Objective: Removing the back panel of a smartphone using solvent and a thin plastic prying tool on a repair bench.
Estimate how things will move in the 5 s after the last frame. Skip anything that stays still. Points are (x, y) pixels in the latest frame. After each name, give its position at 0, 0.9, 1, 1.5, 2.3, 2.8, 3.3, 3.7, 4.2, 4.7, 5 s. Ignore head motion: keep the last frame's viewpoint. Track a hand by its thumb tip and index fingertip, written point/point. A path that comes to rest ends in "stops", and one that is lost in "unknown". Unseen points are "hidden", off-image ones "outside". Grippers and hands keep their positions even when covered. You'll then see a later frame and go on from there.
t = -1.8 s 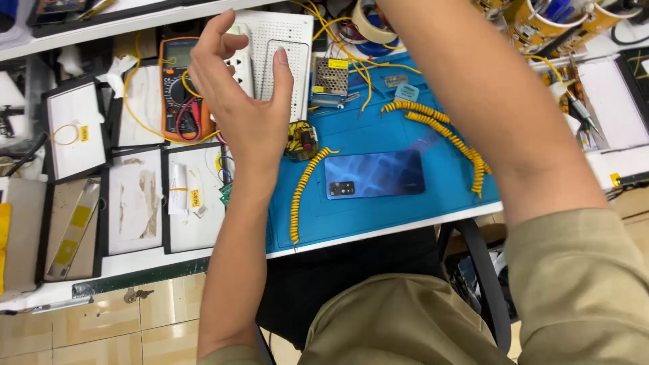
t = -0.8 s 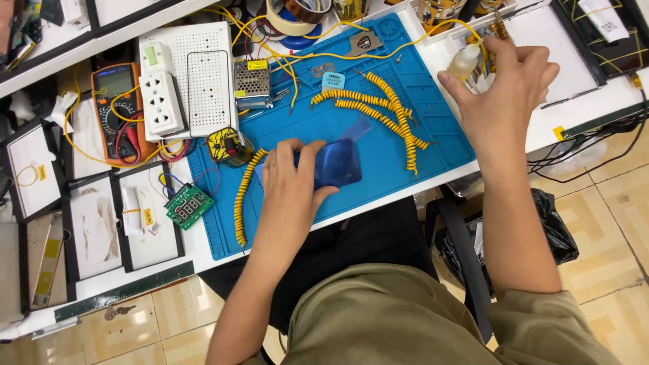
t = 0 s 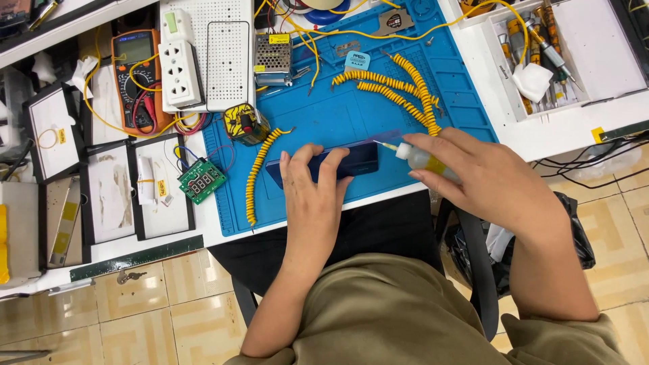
solvent squeeze bottle: (426, 160) (524, 47) (507, 35) (494, 49) stops
thin translucent plastic pry tool: (385, 137) (384, 141) (385, 142) (388, 145) (377, 146) stops
left hand: (343, 172)/(341, 149) (342, 173)/(341, 155) (341, 173)/(341, 156) (341, 177)/(341, 157) (341, 178)/(343, 157) (329, 174)/(352, 139) (317, 172)/(362, 134) (318, 169)/(364, 131) (343, 176)/(351, 148) stops
right hand: (418, 177)/(405, 137) (500, 65)/(530, 36) (490, 51)/(517, 22) (403, 144)/(400, 112) (377, 148)/(379, 145) (377, 153)/(380, 150) (378, 152)/(382, 149) (379, 152)/(384, 148) (379, 148)/(381, 157) (378, 149)/(384, 161) (377, 149)/(389, 163)

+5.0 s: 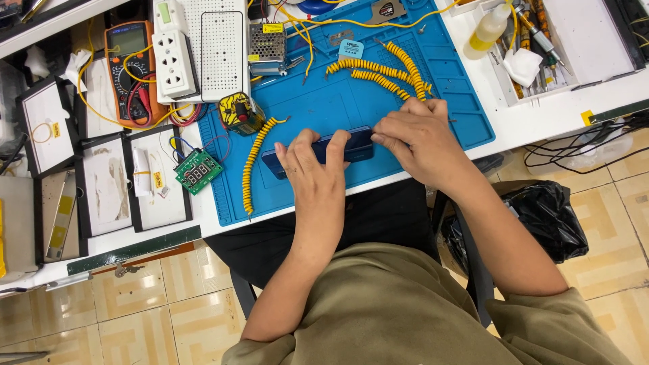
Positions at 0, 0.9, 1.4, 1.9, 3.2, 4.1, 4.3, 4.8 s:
blue smartphone: (319, 151) (319, 150) (318, 150) (325, 141) (316, 132) (303, 133) stops
thin translucent plastic pry tool: (371, 133) (371, 145) (371, 148) hidden hidden hidden hidden hidden
left hand: (341, 161)/(343, 131) (340, 164)/(341, 130) (340, 164)/(341, 129) (344, 163)/(339, 107) (348, 125)/(317, 97) (339, 124)/(317, 96) stops
right hand: (373, 132)/(385, 146) (372, 146)/(383, 153) (373, 148)/(377, 153) (369, 141)/(379, 150) (344, 101)/(363, 109) (337, 108)/(358, 119) (336, 107)/(342, 121) (334, 107)/(343, 128)

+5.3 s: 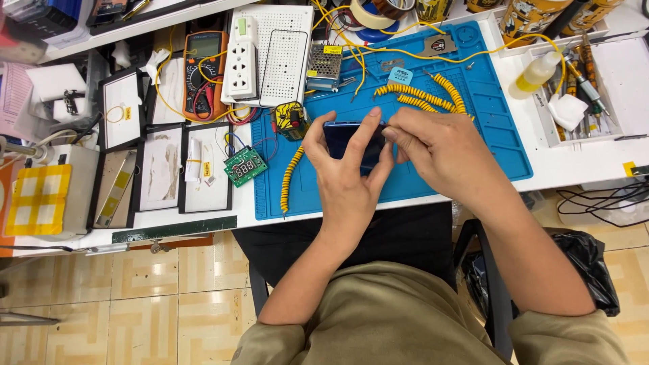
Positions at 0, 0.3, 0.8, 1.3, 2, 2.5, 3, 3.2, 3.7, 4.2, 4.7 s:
blue smartphone: (354, 146) (357, 148) (362, 147) (371, 141) (371, 141) (370, 140) (372, 137) (372, 137) (339, 154) (342, 153) (338, 151)
solvent squeeze bottle: (534, 74) (534, 74) (534, 74) (534, 74) (534, 74) (534, 74) (534, 74) (534, 74) (534, 74) (538, 70) (422, 207)
thin translucent plastic pry tool: hidden hidden hidden hidden hidden hidden hidden hidden (383, 186) (390, 183) (372, 167)
left hand: (384, 146)/(376, 113) (384, 146)/(371, 115) (391, 161)/(361, 127) (397, 125)/(367, 127) (388, 119)/(365, 119) (384, 115)/(360, 121) (385, 112)/(361, 120) (385, 112)/(359, 120) (319, 128)/(294, 134) (325, 121)/(299, 128) (326, 111)/(300, 124)
right hand: (388, 127)/(388, 145) (390, 131)/(395, 149) (387, 145)/(401, 156) (389, 158)/(405, 169) (387, 163)/(381, 164) (383, 166)/(390, 175) (384, 167)/(391, 179) (384, 168)/(388, 177) (580, 86)/(591, 86) (515, 74)/(561, 55) (411, 216)/(415, 182)

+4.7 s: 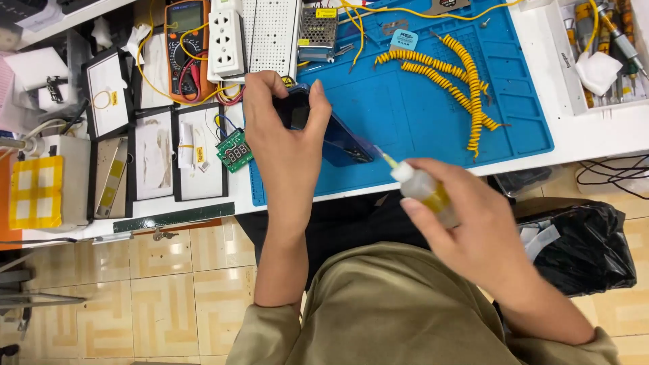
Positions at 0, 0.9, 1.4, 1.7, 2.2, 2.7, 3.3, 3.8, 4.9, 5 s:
blue smartphone: (330, 132) (341, 139) (376, 138) (376, 129) (376, 131) (375, 130) (376, 130) (373, 129) (358, 128) (359, 128)
solvent squeeze bottle: (426, 191) (505, 134) (557, 46) (565, 54) stops
thin translucent plastic pry tool: (369, 148) (384, 160) (414, 170) (413, 164) (387, 159) (387, 159) (386, 162) (383, 161) (379, 158) (379, 155)
left hand: (314, 85)/(285, 103) (324, 99)/(297, 109) (388, 114)/(367, 129) (388, 115)/(367, 130) (392, 117)/(367, 127) (393, 115)/(368, 122) (394, 115)/(368, 124) (389, 114)/(362, 123) (377, 108)/(350, 115) (378, 107)/(350, 115)
right hand: (414, 200)/(419, 161) (482, 140)/(508, 101) (537, 56)/(578, 21) (521, 104)/(542, 91) (387, 160)/(385, 162) (388, 159)/(385, 161) (397, 164)/(386, 168) (386, 164)/(386, 167) stops

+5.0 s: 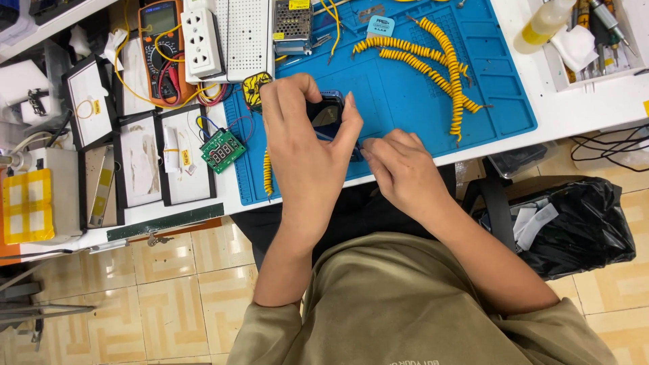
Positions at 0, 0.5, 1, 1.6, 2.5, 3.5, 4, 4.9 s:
blue smartphone: (328, 120) (329, 118) (328, 117) (339, 141) (323, 141) (361, 135) (362, 143) (347, 153)
thin translucent plastic pry tool: (360, 146) (360, 149) (361, 150) (365, 129) (311, 111) (413, 125) (393, 137) (386, 153)
left hand: (345, 97)/(318, 107) (348, 93)/(320, 102) (348, 91)/(318, 99) (323, 126)/(324, 120) (364, 148)/(284, 125) (353, 152)/(378, 112) (352, 152)/(344, 141) (357, 156)/(331, 146)
right hand: (367, 155)/(366, 155) (367, 156)/(367, 155) (366, 155)/(368, 156) (371, 130)/(371, 125) (323, 112)/(339, 104) (419, 121)/(422, 116) (397, 135)/(402, 131) (361, 149)/(366, 146)

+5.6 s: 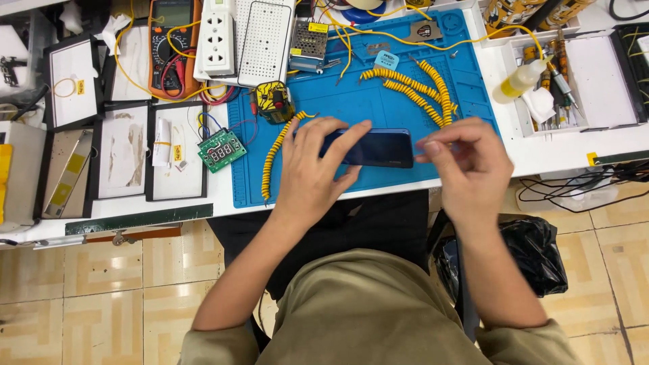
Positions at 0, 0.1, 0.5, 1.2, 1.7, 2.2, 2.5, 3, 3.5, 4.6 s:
blue smartphone: (367, 148) (371, 149) (367, 155) (362, 153) (362, 151) (362, 150) (362, 148) (376, 145) (382, 149) (334, 176)
thin translucent plastic pry tool: (421, 149) (419, 153) (412, 155) (402, 151) (402, 148) (398, 149) (399, 145) (394, 122) (400, 132) (367, 182)
left hand: (353, 158)/(365, 123) (371, 162)/(352, 122) (377, 165)/(337, 137) (375, 165)/(333, 139) (374, 163)/(332, 137) (374, 163)/(331, 136) (374, 161)/(332, 132) (380, 159)/(355, 129) (365, 155)/(389, 121) (293, 143)/(322, 113)
right hand: (422, 140)/(428, 139) (428, 150)/(436, 153) (409, 160)/(421, 163) (397, 158)/(409, 159) (398, 155)/(409, 157) (394, 155)/(406, 156) (397, 146)/(405, 150) (398, 130)/(406, 108) (402, 136)/(413, 125) (372, 172)/(372, 175)

